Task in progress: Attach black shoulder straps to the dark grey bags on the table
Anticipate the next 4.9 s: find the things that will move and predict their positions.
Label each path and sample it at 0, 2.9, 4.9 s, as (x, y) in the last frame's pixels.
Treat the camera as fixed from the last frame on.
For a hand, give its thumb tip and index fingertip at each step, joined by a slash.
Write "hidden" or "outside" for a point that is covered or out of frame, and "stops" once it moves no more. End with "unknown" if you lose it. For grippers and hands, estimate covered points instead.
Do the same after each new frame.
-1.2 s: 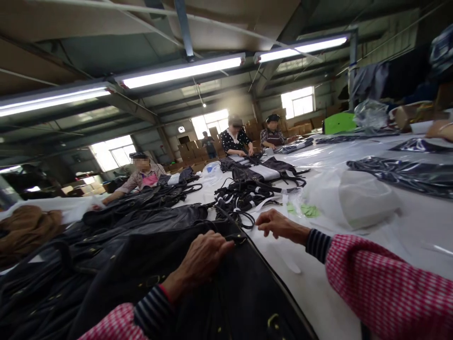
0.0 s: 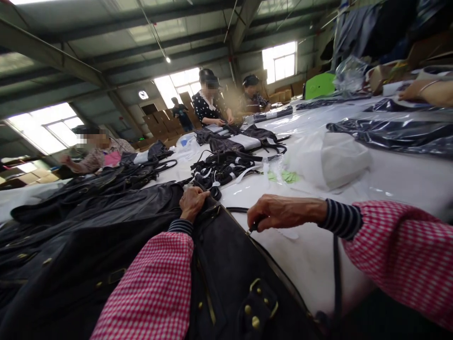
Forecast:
dark grey bag with brass buckles: (226, 274) (46, 292) hidden
left hand: (209, 192)/(205, 198) outside (82, 254)/(98, 262)
right hand: (262, 232)/(252, 234) (98, 228)/(106, 221) (201, 196)/(194, 194)

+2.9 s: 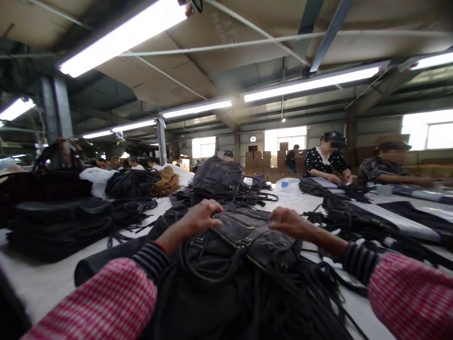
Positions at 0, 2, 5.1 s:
dark grey bag with brass buckles: hidden (270, 237) (369, 312)
left hand: (216, 217)/(220, 210) (288, 237)/(277, 248) (265, 213)/(252, 213)
right hand: (270, 220)/(270, 218) (331, 247)/(320, 239) unknown

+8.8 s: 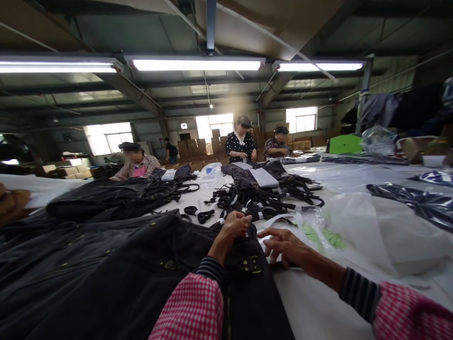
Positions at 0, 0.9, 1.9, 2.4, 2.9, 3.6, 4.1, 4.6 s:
dark grey bag with brass buckles: (191, 279) (190, 285) (199, 295) (191, 316) outside (165, 337) (165, 310) (163, 310)
left hand: (249, 216)/(247, 218) (235, 199)/(236, 201) (224, 204)/(222, 206) (281, 302)/(296, 311) outside outside outside (239, 338)/outside
right hand: (262, 247)/(261, 247) (245, 214)/(247, 209) outside unknown

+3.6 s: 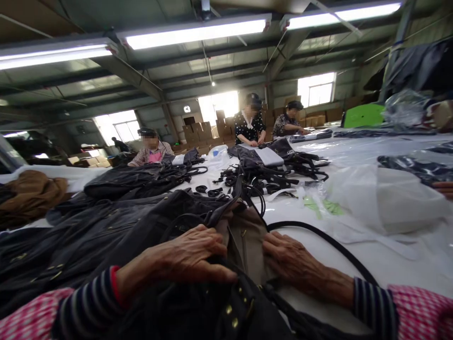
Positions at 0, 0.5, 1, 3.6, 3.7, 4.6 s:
dark grey bag with brass buckles: (188, 269) (186, 256) (185, 256) hidden (216, 225) (214, 230)
left hand: (229, 276)/(218, 272) (247, 281)/(244, 277) (241, 270)/(229, 277) unknown
right hand: (268, 256)/(268, 261) (248, 235)/(241, 235) (247, 236)/(246, 238) (342, 207)/(338, 212) (322, 200)/(318, 204) (305, 194)/(302, 195)

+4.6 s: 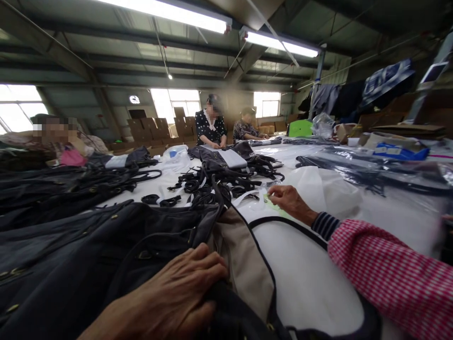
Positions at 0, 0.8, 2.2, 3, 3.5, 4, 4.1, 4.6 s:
dark grey bag with brass buckles: (163, 269) (164, 288) (157, 329) (178, 272) (182, 258) (183, 258) (183, 258) (175, 265)
left hand: (213, 296)/(224, 286) (221, 281)/(218, 288) (232, 286)/(223, 298) (219, 241)/(217, 242) (221, 235)/(221, 236) (223, 231)/(221, 230) (222, 230)/(220, 230) (214, 235)/(212, 239)
right hand: (271, 197)/(268, 199) (235, 269)/(229, 270) (241, 295)/(245, 294) (226, 235)/(224, 233) (222, 233)/(220, 231) (343, 221)/(345, 228) (366, 231)/(372, 237) (340, 230)/(346, 234)

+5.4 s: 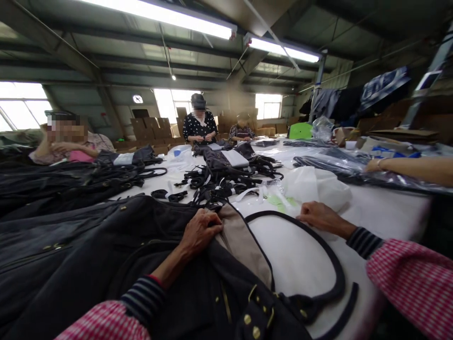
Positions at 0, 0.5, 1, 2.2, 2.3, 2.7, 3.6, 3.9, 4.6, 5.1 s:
dark grey bag with brass buckles: (180, 274) (181, 254) (187, 256) (184, 284) (184, 284) (185, 289) (185, 287) (187, 285) (187, 254) (190, 252)
left hand: (220, 227)/(221, 227) (220, 225)/(219, 227) (220, 223)/(219, 225) (220, 223)/(220, 226) (220, 223)/(220, 226) (221, 225)/(222, 229) (223, 225)/(223, 229) (222, 226)/(224, 229) (221, 229)/(226, 216) (231, 229)/(233, 229)
right hand: (298, 216)/(303, 222) (306, 215)/(314, 220) (348, 281)/(357, 284) (253, 242)/(256, 247) (239, 244)/(243, 248) (234, 243)/(235, 245) (234, 244)/(235, 246) (231, 240)/(232, 241) (230, 239)/(228, 233) (233, 228)/(234, 223)

